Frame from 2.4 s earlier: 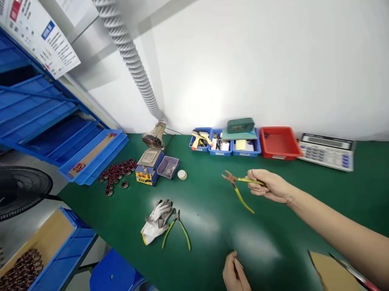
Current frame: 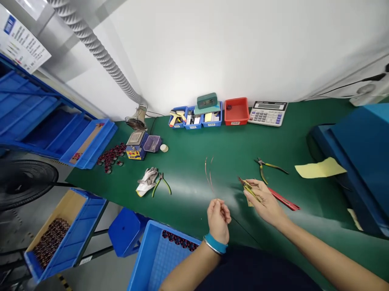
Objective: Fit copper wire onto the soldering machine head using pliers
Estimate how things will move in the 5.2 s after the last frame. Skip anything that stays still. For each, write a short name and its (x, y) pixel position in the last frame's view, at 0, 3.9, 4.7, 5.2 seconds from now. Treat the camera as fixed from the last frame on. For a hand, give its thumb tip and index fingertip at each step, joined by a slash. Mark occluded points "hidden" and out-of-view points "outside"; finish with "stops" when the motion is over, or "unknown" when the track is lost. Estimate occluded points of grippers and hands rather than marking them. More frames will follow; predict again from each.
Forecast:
thin copper wire: (213, 189) (187, 171) hidden hidden
cutters with yellow-green handles: (249, 189) (225, 171) (225, 171) hidden
yellow and black long-nose pliers: (175, 118) (232, 164) hidden hidden
left hand: (221, 198)/(222, 203) (189, 173)/(194, 176) unknown
right hand: (244, 191)/(244, 197) (244, 166)/(238, 178) unknown

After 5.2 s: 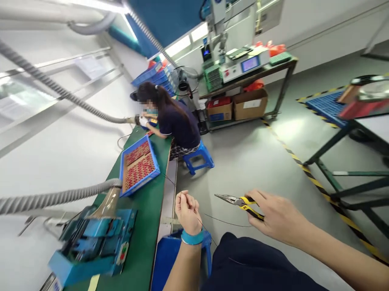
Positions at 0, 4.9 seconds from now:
yellow and black long-nose pliers: (244, 203) (229, 48)
right hand: (252, 211)/(248, 203) (228, 49)/(226, 52)

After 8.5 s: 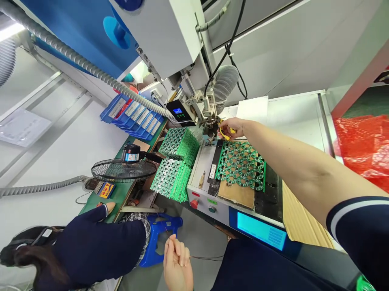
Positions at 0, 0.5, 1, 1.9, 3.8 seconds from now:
thin copper wire: (199, 258) (201, 255) (202, 257) (210, 255) (143, 175)
yellow and black long-nose pliers: (224, 130) (228, 127) (230, 127) (239, 125) hidden
left hand: (169, 238)/(174, 236) (171, 234)/(176, 231) (172, 235)/(178, 232) (183, 231)/(187, 235) (151, 186)/(149, 196)
right hand: (218, 127)/(218, 130) (222, 126)/(224, 128) (223, 129)/(226, 128) (233, 124)/(234, 127) unknown

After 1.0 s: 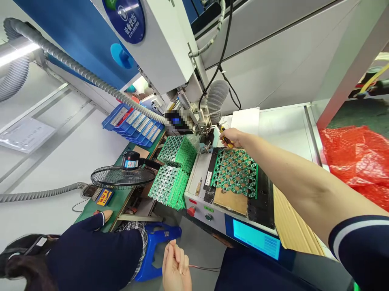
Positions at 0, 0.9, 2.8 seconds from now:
thin copper wire: (198, 267) (205, 263) (141, 182)
yellow and black long-nose pliers: (224, 136) (233, 134) hidden
left hand: (168, 243)/(174, 240) (178, 239)/(183, 242) (148, 192)/(146, 202)
right hand: (218, 137)/(221, 137) (227, 133)/(228, 136) unknown

